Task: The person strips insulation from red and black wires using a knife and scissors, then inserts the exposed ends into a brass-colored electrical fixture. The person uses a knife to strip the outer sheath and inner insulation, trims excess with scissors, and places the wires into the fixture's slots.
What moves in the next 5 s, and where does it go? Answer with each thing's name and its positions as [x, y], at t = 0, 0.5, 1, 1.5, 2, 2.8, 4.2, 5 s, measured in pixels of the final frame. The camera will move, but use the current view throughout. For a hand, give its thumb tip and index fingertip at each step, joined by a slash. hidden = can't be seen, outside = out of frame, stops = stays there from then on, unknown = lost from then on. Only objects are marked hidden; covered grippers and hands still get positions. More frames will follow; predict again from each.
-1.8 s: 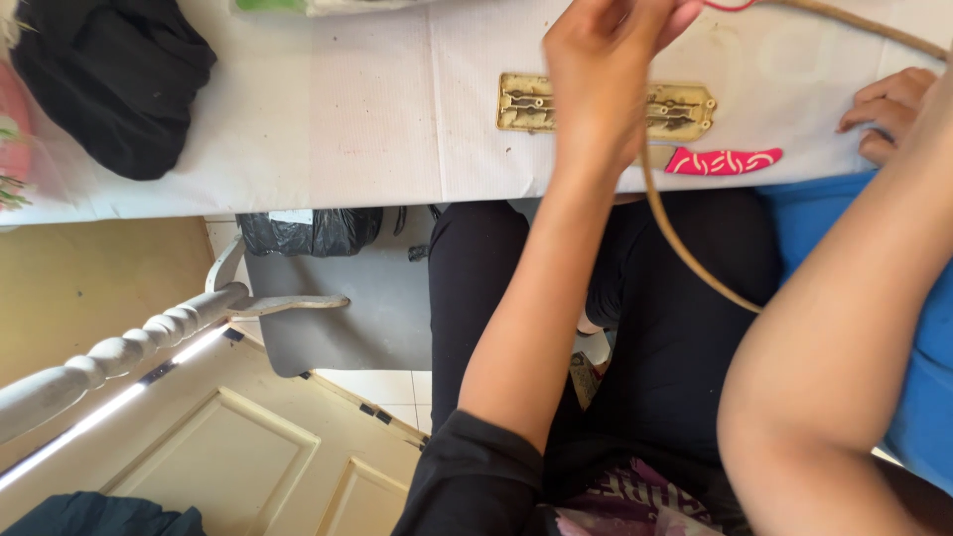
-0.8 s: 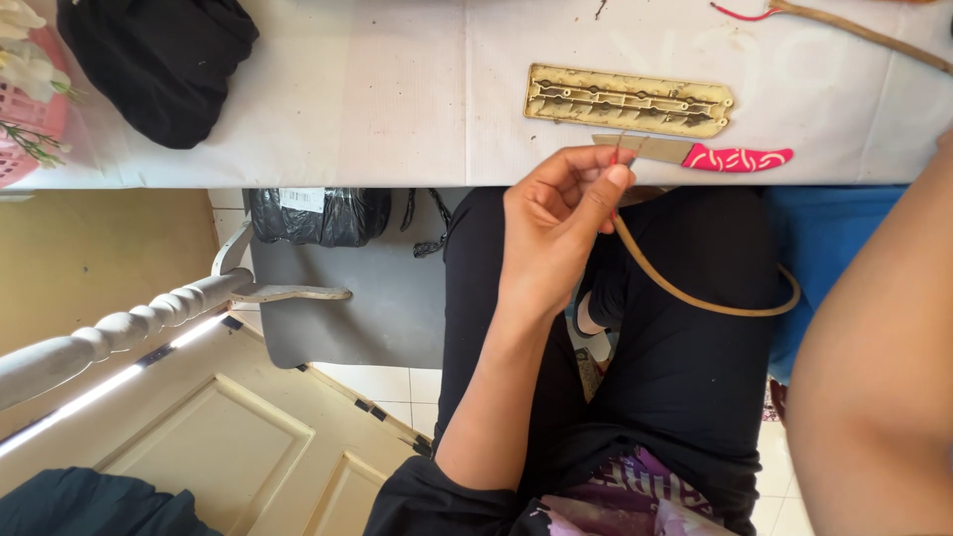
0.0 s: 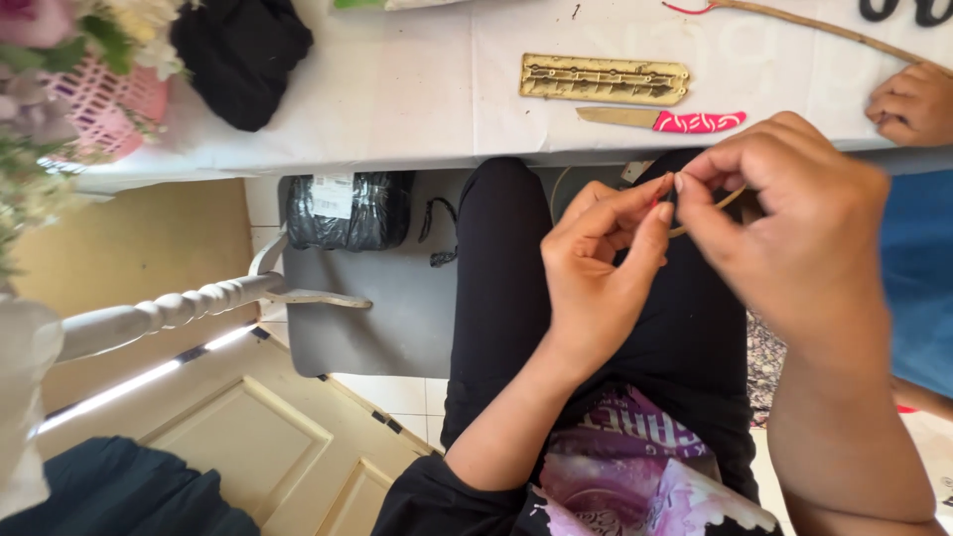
tan cable with red and black wires: [682, 228] [708, 327] [725, 363] [717, 354] [714, 366] [723, 359] [733, 354] [746, 367]
left hand: [663, 212]/[661, 178] [694, 319]/[693, 282] [709, 373]/[712, 341] [708, 384]/[716, 351] [712, 392]/[718, 364] [712, 397]/[713, 372] [700, 403]/[701, 373] [743, 437]/[744, 410]
right hand: [692, 167]/[699, 185] [723, 277]/[729, 271] [737, 322]/[745, 332] [739, 336]/[746, 336] [762, 349]/[750, 338] [767, 369]/[743, 366] [750, 382]/[736, 357] [762, 389]/[775, 402]

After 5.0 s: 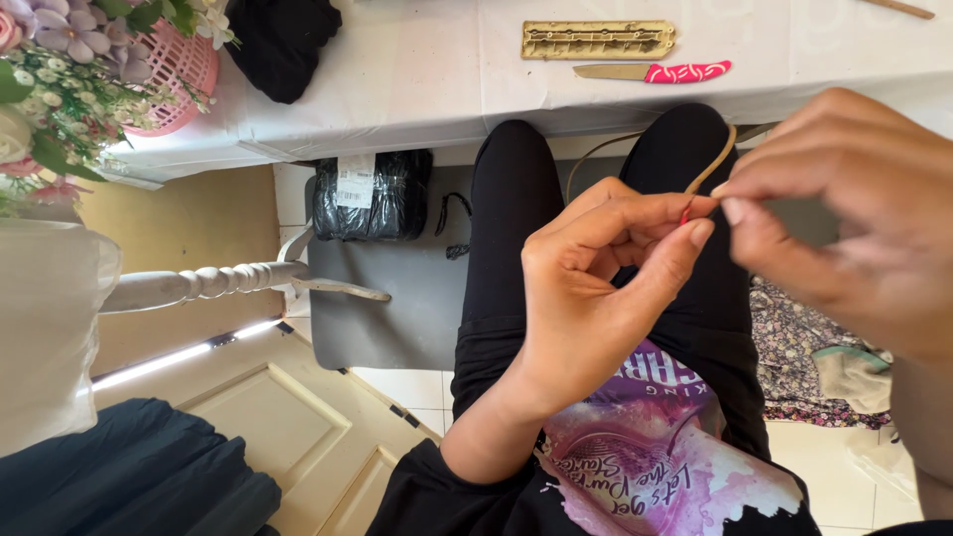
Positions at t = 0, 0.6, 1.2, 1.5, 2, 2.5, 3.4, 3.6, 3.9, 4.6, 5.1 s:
tan cable with red and black wires: [703, 176] [708, 196] [705, 172] [708, 175] [705, 176] [713, 173] [711, 178] [711, 177] [713, 180] [713, 181] [651, 178]
left hand: [702, 231]/[700, 207] [710, 232]/[712, 197] [697, 222]/[707, 197] [703, 229]/[713, 194] [697, 227]/[712, 196] [698, 227]/[709, 197] [700, 233]/[717, 207] [688, 232]/[703, 207] [701, 233]/[719, 202] [708, 234]/[722, 209] [668, 193]/[665, 173]
right hand: [722, 202]/[737, 218] [730, 177]/[719, 170] [712, 217]/[732, 192] [743, 181]/[736, 172] [727, 200]/[725, 201] [738, 182]/[720, 186] [715, 223]/[753, 222] [713, 225]/[745, 240] [739, 202]/[727, 206] [733, 205]/[743, 225] [668, 237]/[674, 193]

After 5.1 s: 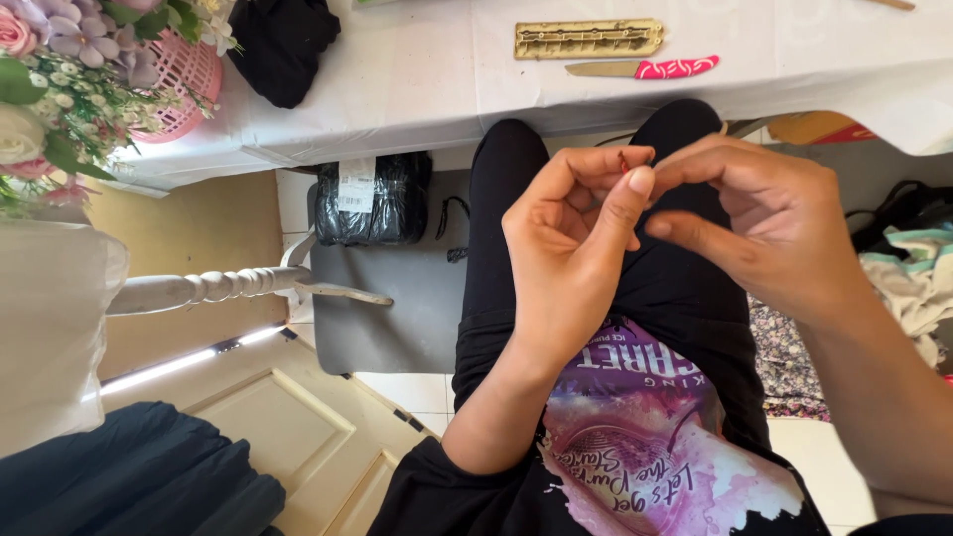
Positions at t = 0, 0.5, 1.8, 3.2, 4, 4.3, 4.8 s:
tan cable with red and black wires: [631, 167] [762, 183] [706, 23] [704, 38] [677, 54] [679, 56] [709, 59]
left hand: [646, 178]/[643, 160] [723, 210]/[698, 183] [658, 19]/outside [649, 50]/[663, 6] [632, 52]/[634, 21] [617, 59]/[619, 39] [624, 61]/[625, 43]
right hand: [651, 225]/[655, 182] [755, 193]/[774, 164] [704, 33]/[697, 25] [689, 49]/[681, 39] [685, 50]/[679, 40] [686, 52]/[682, 42] [681, 59]/[677, 50]

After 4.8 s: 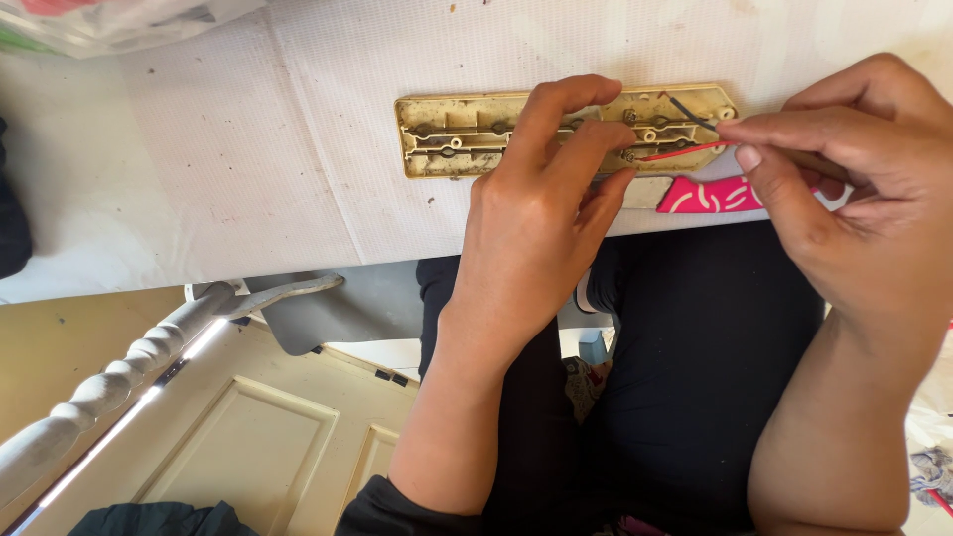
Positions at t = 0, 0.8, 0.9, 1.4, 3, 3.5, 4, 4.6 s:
tan cable with red and black wires: [797, 158] [795, 157] [795, 158] [800, 158] outside outside [540, 533] outside
knife with pink handle: [669, 195] [669, 195] [669, 195] [669, 195] [669, 195] [669, 195] [669, 195] [707, 252]
left hand: [621, 167]/[626, 142] [616, 161]/[619, 161] [616, 162]/[619, 167] [618, 164]/[623, 169] [496, 422]/[507, 344] [453, 457]/[464, 366] [432, 404]/[444, 326] outside

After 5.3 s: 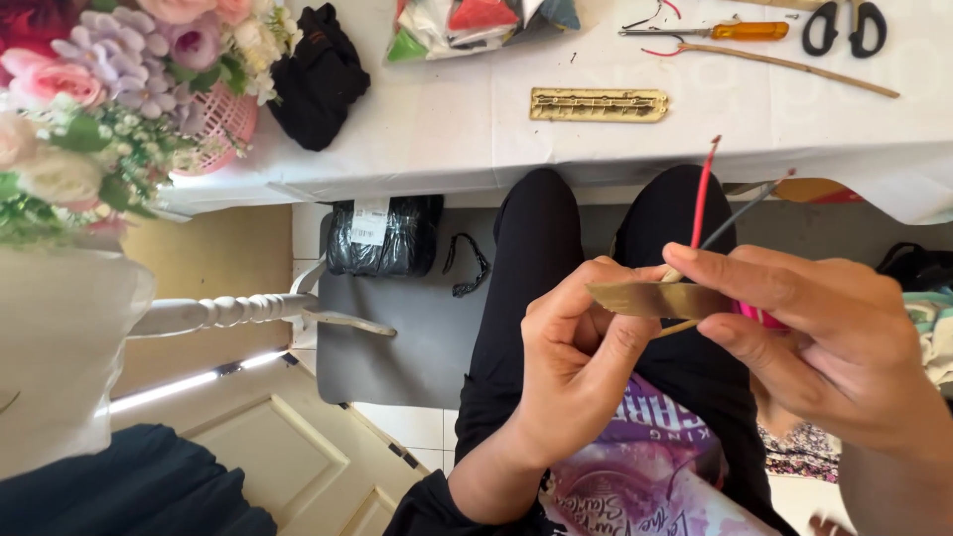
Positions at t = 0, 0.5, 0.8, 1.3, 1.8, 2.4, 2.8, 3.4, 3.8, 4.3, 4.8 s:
tan cable with red and black wires: [673, 275] [652, 310] [646, 307] [649, 312] [679, 275] [673, 269] [685, 269] [639, 321] [610, 217] [602, 184] [601, 197]
knife with pink handle: [715, 302] [697, 329] [689, 328] [688, 334] [681, 339] [669, 342] [665, 338] [647, 268] [609, 184] [600, 164] [598, 169]
left hand: [647, 303]/[663, 280] [635, 328]/[647, 325] [629, 329]/[642, 318] [630, 328]/[642, 320] [633, 334]/[639, 327] [621, 331]/[628, 316] [615, 329]/[627, 317] [610, 271]/[623, 254] [566, 169]/[583, 160] [568, 149]/[581, 146] [568, 165]/[584, 161]
right hand: [703, 324]/[688, 249] [686, 350]/[659, 285] [683, 350]/[659, 284] [676, 354]/[659, 290] [671, 362]/[652, 305] [657, 361]/[641, 309] [656, 355]/[646, 307] [632, 278]/[636, 246] [595, 189]/[599, 166] [587, 166]/[595, 154] [583, 169]/[595, 162]

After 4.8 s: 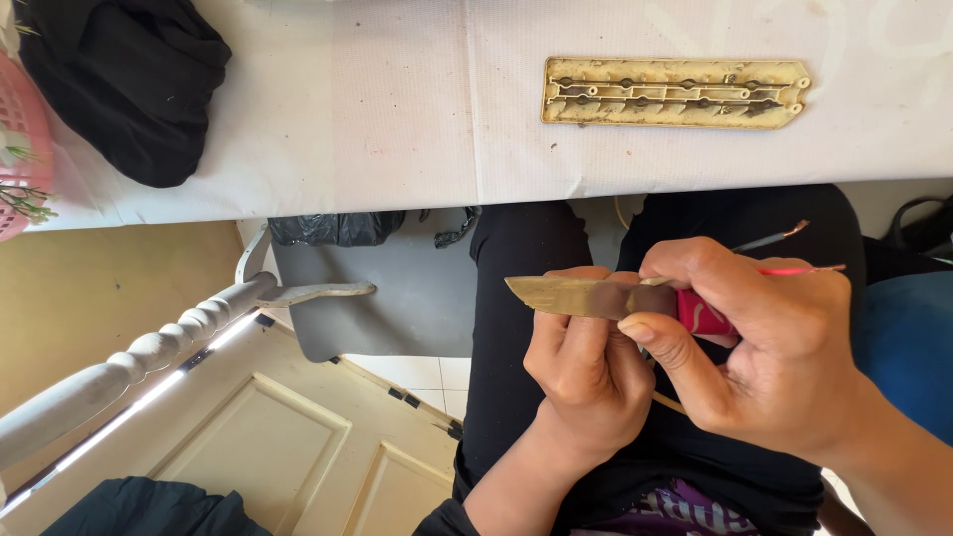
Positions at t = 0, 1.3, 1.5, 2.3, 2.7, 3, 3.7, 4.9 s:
tan cable with red and black wires: [667, 402] [662, 407] [654, 403] [655, 385] [660, 379] [640, 363] [616, 344] [637, 360]
knife with pink handle: [658, 302] [681, 280] [680, 280] [668, 284] [665, 288] [676, 269] [680, 270] [661, 277]
left hand: [607, 303]/[635, 287] [604, 267]/[636, 282] [604, 268]/[628, 307] [611, 284]/[622, 287] [600, 286]/[615, 275] [593, 260]/[593, 261] [574, 247]/[572, 224] [609, 277]/[614, 268]
right hand: [633, 317]/[653, 280] [657, 284]/[641, 223] [659, 287]/[636, 228] [637, 298]/[629, 252] [634, 301]/[628, 255] [679, 290]/[666, 220] [691, 281]/[654, 225] [674, 278]/[627, 215]

